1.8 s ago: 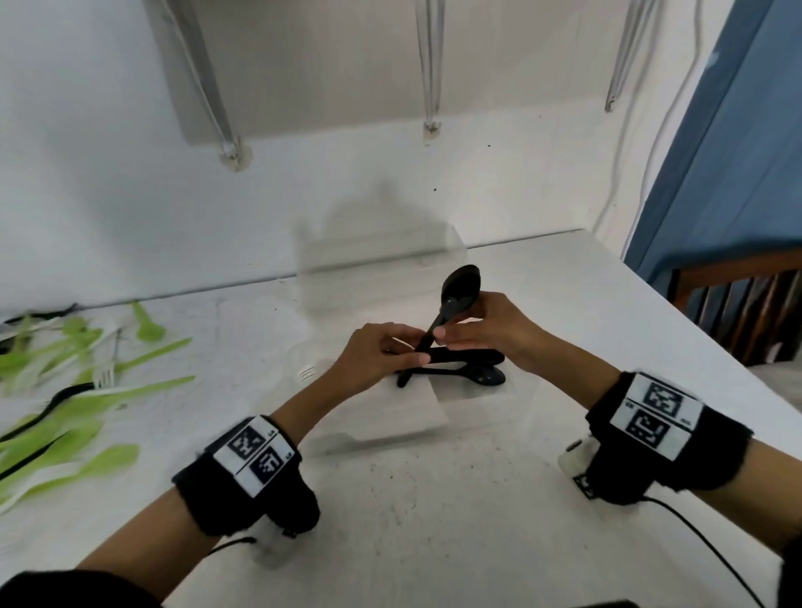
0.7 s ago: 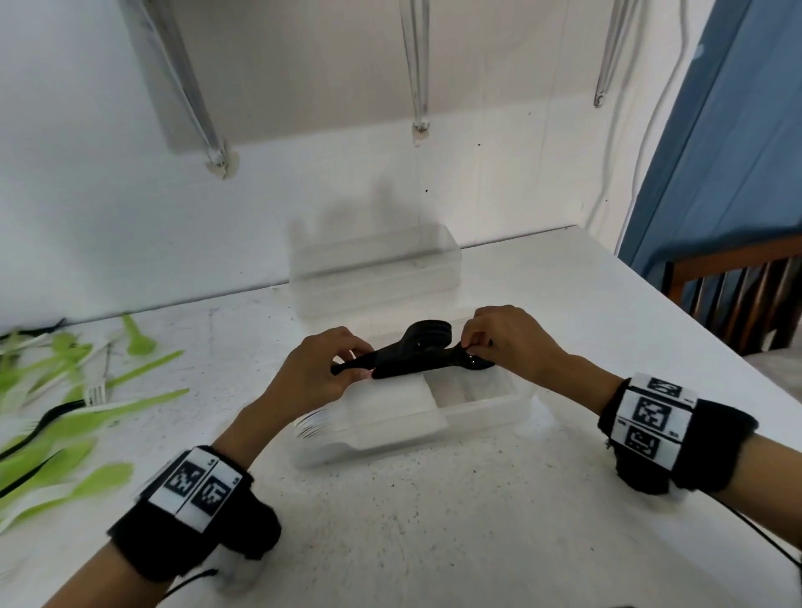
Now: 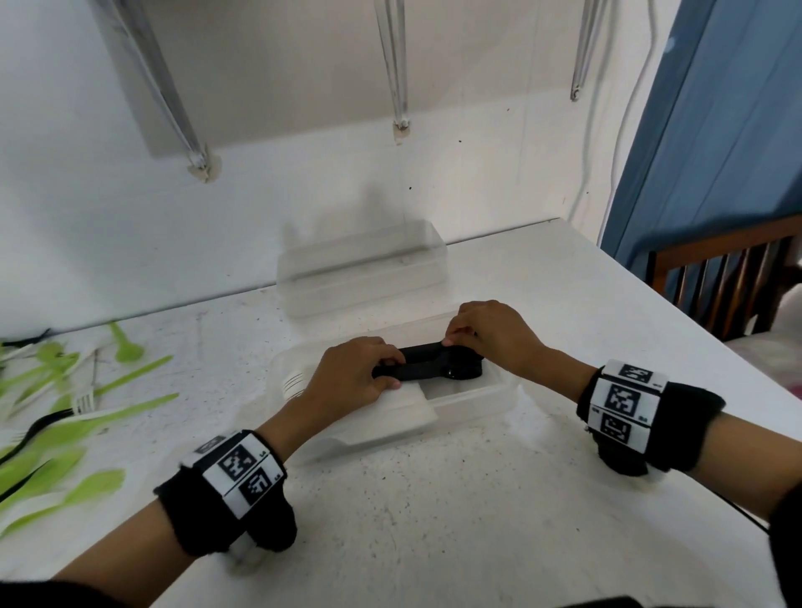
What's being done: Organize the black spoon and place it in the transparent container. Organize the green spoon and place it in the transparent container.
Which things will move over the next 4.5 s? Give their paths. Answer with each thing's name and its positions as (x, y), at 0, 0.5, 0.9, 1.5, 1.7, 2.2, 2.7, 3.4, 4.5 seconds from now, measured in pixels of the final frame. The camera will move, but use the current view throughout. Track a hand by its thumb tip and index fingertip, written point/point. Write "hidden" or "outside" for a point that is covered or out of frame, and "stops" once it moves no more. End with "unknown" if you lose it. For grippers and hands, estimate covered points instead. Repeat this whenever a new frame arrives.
left hand: (401, 378)/(406, 355) (411, 377)/(405, 358) (409, 369)/(409, 350) (407, 369)/(408, 350) (394, 375)/(406, 351) (293, 378)/(303, 360) (57, 466)/(72, 439) outside outside
right hand: (444, 339)/(447, 343) (444, 366)/(435, 356) (445, 364)/(436, 356) (441, 365)/(429, 354) (444, 363)/(427, 351) (346, 349)/(332, 334) (80, 459)/(64, 439) (88, 502)/(77, 469) (84, 452)/(84, 433)

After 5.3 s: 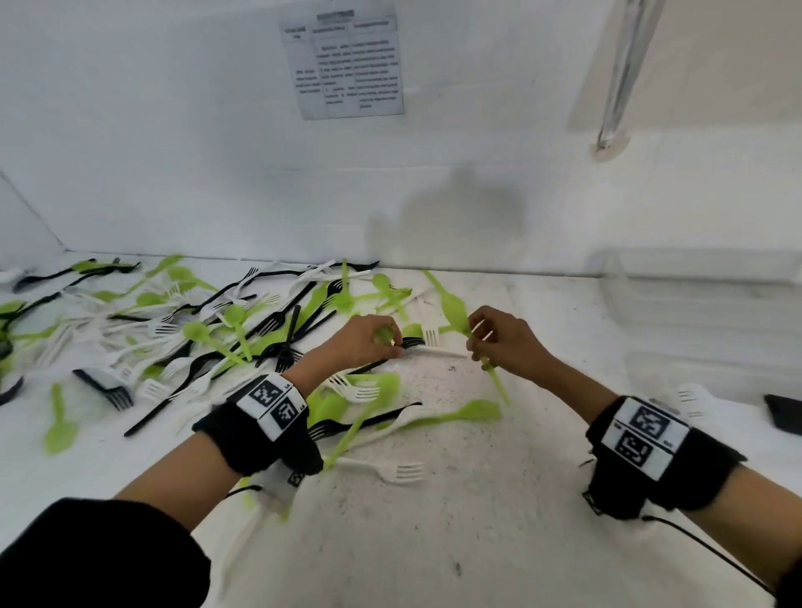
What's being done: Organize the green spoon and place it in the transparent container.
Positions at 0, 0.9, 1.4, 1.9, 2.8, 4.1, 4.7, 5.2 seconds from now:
bunch of green plastic spoons: (385, 336) (363, 312) (337, 298) (288, 334) (277, 346) (277, 285) (344, 305) (341, 290)
bunch of green plastic spoons: (474, 345) (451, 295) (462, 270) (381, 276) (344, 397) (383, 290) (425, 281) (401, 281)
left hand: (403, 352)/(399, 345) (366, 289)/(364, 288) (324, 264)/(342, 262) (306, 338)/(307, 345) (286, 356)/(288, 353) (283, 258)/(284, 257) (338, 312)/(347, 300) (328, 290)/(347, 283)
right hand: (470, 344)/(468, 332) (448, 305)/(467, 299) (459, 276)/(466, 286) (365, 252)/(368, 254) (343, 417)/(337, 386) (387, 304)/(404, 293) (403, 277)/(414, 283) (395, 284)/(391, 281)

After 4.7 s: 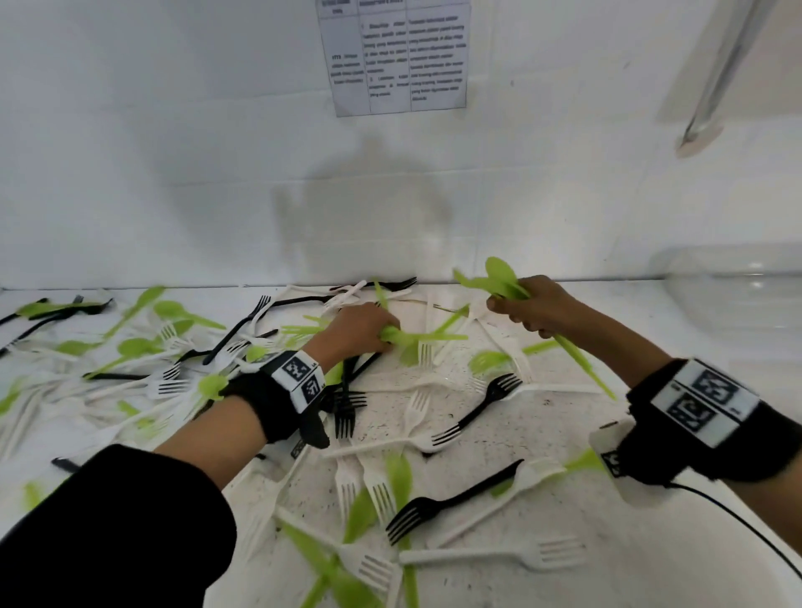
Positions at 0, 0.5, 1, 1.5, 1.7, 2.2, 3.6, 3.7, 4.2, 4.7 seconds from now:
bunch of green plastic spoons: (395, 335) (393, 318) (334, 319) (356, 411) (358, 418) (362, 432) (372, 435) (366, 424) (375, 416) (374, 422)
bunch of green plastic spoons: (526, 307) (503, 311) (455, 350) (428, 400) (437, 414) (423, 361) (448, 387) (440, 398) (433, 444) (448, 450)
left hand: (390, 344)/(396, 328) (378, 320)/(398, 309) (336, 267)/(347, 263) (363, 356)/(372, 364) (370, 365)/(371, 381) (416, 401)/(419, 408) (373, 361)/(381, 367) (368, 364)/(372, 361) (380, 340)/(387, 346) (408, 369)/(408, 356)
right hand: (487, 302)/(503, 308) (484, 312)/(483, 309) (421, 334)/(429, 339) (395, 394)/(396, 381) (389, 402)/(404, 402) (371, 371)/(375, 354) (411, 380)/(404, 381) (406, 402)/(395, 405) (386, 416)/(380, 433) (388, 417)/(388, 421)

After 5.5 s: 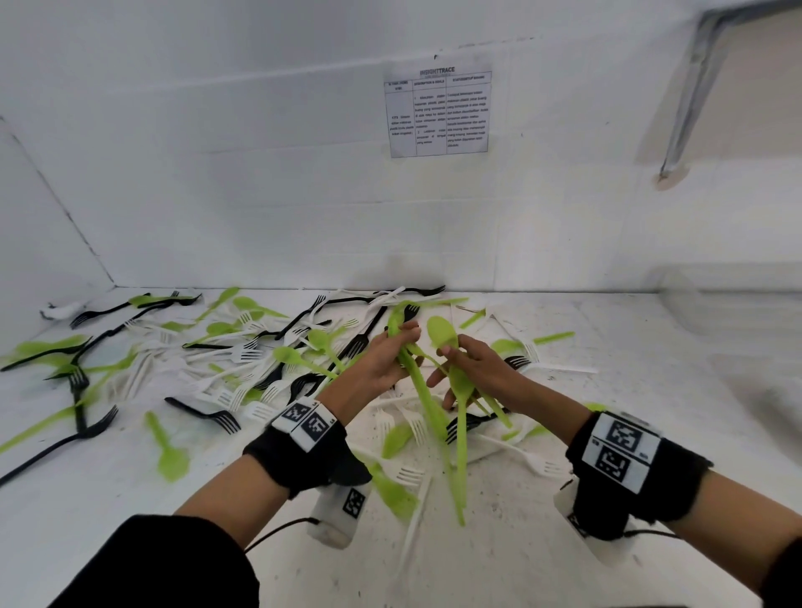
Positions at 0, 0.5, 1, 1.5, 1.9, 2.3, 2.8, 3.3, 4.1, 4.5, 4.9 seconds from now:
bunch of green plastic spoons: (417, 374) (429, 382) (385, 362) (426, 384) (427, 393) (425, 379) (475, 359) (612, 388) outside outside outside
bunch of green plastic spoons: (460, 389) (474, 407) (524, 410) hidden hidden hidden hidden hidden hidden hidden hidden
left hand: (418, 330)/(419, 327) (429, 328)/(434, 324) (376, 310)/(377, 315) (426, 314)/(452, 326) (437, 317)/(460, 330) (448, 382)/(453, 384) (462, 382)/(463, 364) (591, 411)/(602, 388) outside outside outside
right hand: (438, 345)/(437, 355) (424, 345)/(429, 370) (483, 348)/(490, 358) (435, 342)/(435, 328) (430, 355)/(424, 332) (457, 329)/(446, 316) (493, 357)/(490, 341) (633, 398)/(625, 378) outside outside outside

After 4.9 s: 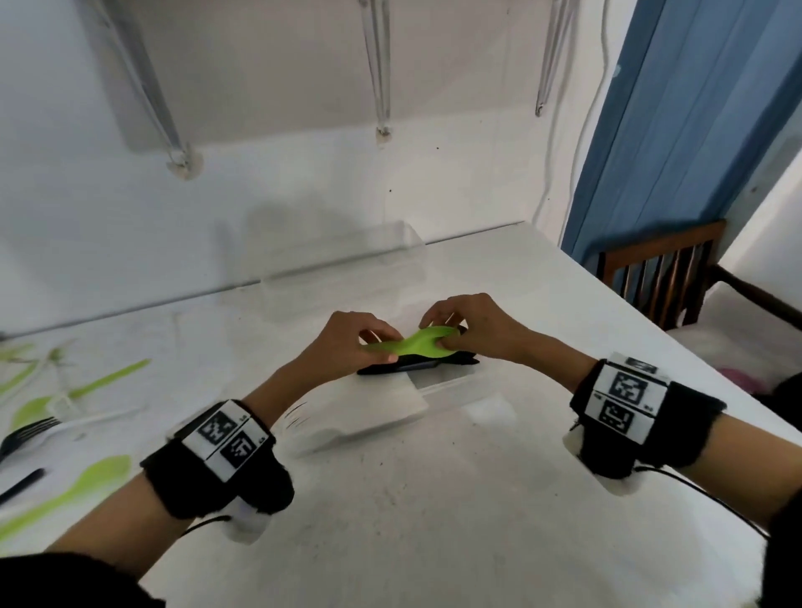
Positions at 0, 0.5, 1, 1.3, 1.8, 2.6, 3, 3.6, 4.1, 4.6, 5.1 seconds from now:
bunch of green plastic spoons: (414, 343) (398, 365) (435, 371) (431, 371) (425, 371) (428, 369) (437, 369) (427, 368) (429, 366) (408, 370) (408, 370)
left hand: (396, 360)/(403, 338) (381, 376)/(388, 353) (427, 376)/(426, 358) (425, 374)/(422, 358) (429, 375)/(423, 357) (426, 371)/(423, 357) (423, 372)/(422, 358) (426, 380)/(424, 358) (425, 377)/(423, 361) (406, 365)/(407, 354) (233, 428)/(237, 404)
right hand: (443, 345)/(423, 329) (457, 355)/(442, 338) (442, 346)/(442, 346) (447, 366)/(438, 359) (446, 361)/(442, 362) (450, 356)/(438, 360) (456, 361)/(443, 360) (448, 359)/(440, 355) (444, 365)/(437, 353) (434, 360)/(425, 351) (264, 407)/(236, 393)

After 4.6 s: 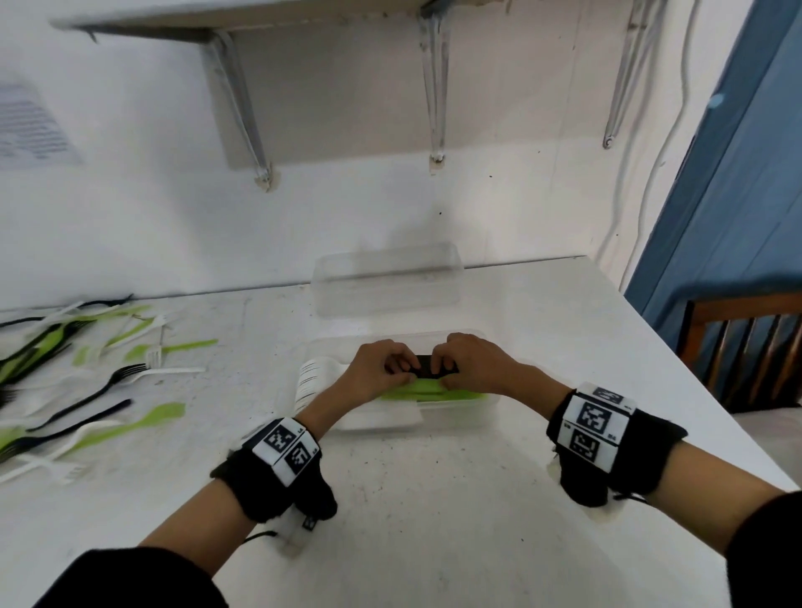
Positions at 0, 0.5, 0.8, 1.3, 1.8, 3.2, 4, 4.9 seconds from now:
left hand: (411, 379)/(414, 369) (247, 398)/(254, 380) (29, 504)/(31, 476) outside outside outside outside outside
right hand: (437, 379)/(432, 369) (270, 386)/(252, 370) (105, 458)/(79, 442) outside outside outside outside outside

